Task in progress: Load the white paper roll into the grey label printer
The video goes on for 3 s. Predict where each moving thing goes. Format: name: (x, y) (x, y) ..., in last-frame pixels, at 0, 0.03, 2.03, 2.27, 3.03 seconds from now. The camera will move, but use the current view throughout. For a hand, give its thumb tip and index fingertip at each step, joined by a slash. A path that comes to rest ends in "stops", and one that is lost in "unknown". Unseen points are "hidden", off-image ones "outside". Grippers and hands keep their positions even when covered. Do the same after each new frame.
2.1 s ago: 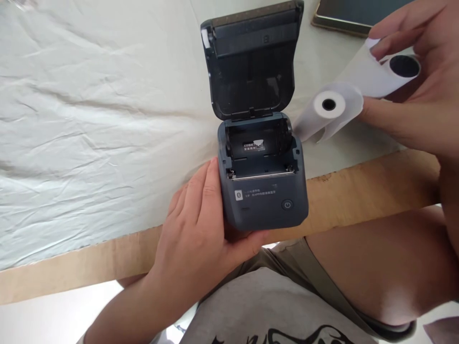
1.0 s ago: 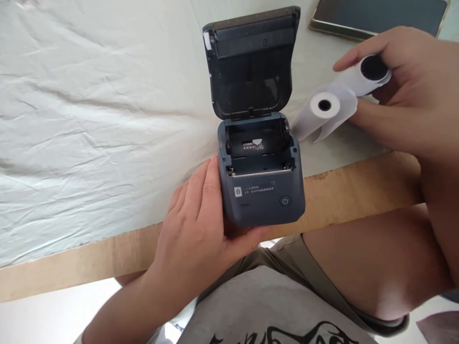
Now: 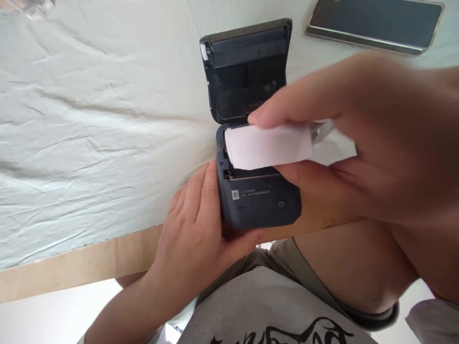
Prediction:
white paper roll with wide black core: (270, 145) (262, 146) (269, 196) (265, 196) (265, 196)
left hand: (262, 218)/(228, 160) (263, 219)/(228, 161) (242, 219)/(260, 199) (260, 221)/(244, 170) (249, 214)/(243, 169)

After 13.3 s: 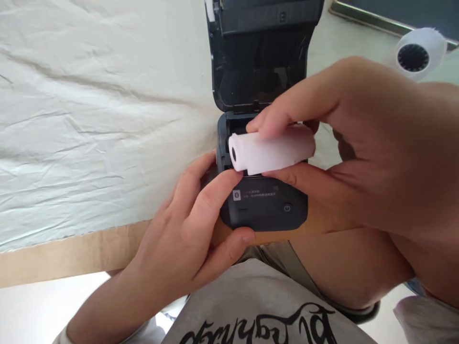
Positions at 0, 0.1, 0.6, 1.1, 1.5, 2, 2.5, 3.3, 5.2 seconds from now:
grey label printer: (263, 180) (263, 168) (263, 166) (266, 162) (264, 160) (267, 160) (269, 163) (265, 168) (261, 163)
white paper roll with narrow black core: hidden (271, 133) (255, 165) (263, 164) (265, 169) (267, 170) (270, 195) (267, 200) (262, 164)
left hand: (243, 226)/(246, 166) (245, 227)/(246, 166) (253, 231)/(245, 165) (248, 227)/(250, 176) (244, 225)/(256, 188) (242, 220)/(264, 198) (242, 224)/(262, 202) (249, 223)/(228, 144) (268, 237)/(227, 141)

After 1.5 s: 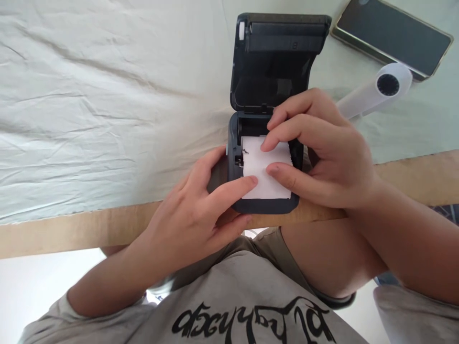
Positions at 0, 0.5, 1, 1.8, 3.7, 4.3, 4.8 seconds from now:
white paper roll with narrow black core: (266, 162) (267, 165) (268, 186) (265, 189) (263, 159) (314, 138) (373, 114)
left hand: (243, 210)/(257, 179) (241, 208)/(262, 189) (241, 211)/(261, 192) (247, 211)/(238, 138) (263, 221)/(235, 136) (263, 220)/(234, 141) (263, 215)/(234, 136)
right hand: (265, 165)/(257, 153) (284, 136)/(303, 72) unknown

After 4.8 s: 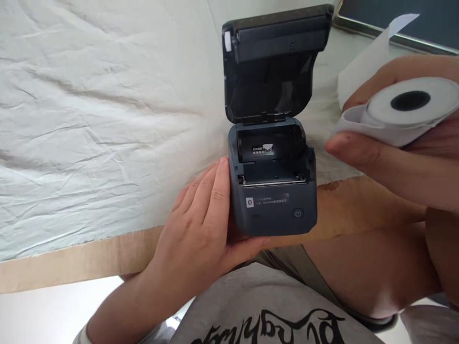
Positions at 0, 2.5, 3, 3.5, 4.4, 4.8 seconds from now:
grey label printer: (272, 169) (281, 163) (280, 163) (276, 160) (277, 167) (273, 157)
white paper roll with wide black core: (366, 69) hidden hidden (384, 89) (376, 87) (378, 99)
white paper roll with narrow black core: (405, 110) (339, 130) stops
left hand: (278, 235)/(237, 150) (282, 220)/(243, 143) (272, 234)/(244, 142) (263, 218)/(242, 156) (258, 215)/(240, 156) (283, 68)/(248, 77)

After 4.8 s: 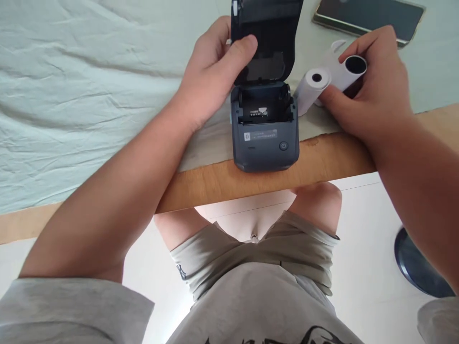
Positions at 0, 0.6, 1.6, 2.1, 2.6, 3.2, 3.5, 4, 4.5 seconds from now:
grey label printer: (264, 118) (262, 125) (267, 131) (265, 131) (263, 129) (266, 126) stops
white paper roll with wide black core: (346, 74) (348, 73) (362, 58) (269, 97) (268, 128) (274, 144) stops
left hand: (268, 30)/(244, 50) (256, 23)/(233, 73) (246, 60)/(246, 57) (242, 25)/(225, 75) outside/(252, 65) (269, 104)/(271, 92) (271, 107)/(269, 96) (275, 96)/(269, 94) (272, 86)/(269, 91)
right hand: (314, 98)/(335, 64) (310, 98)/(337, 68) (322, 83)/(360, 16) (275, 104)/(266, 97) (279, 144)/(278, 147) (279, 114)/(321, 144) (270, 120)/(335, 126) (280, 124)/(333, 145) (277, 126)/(333, 147)

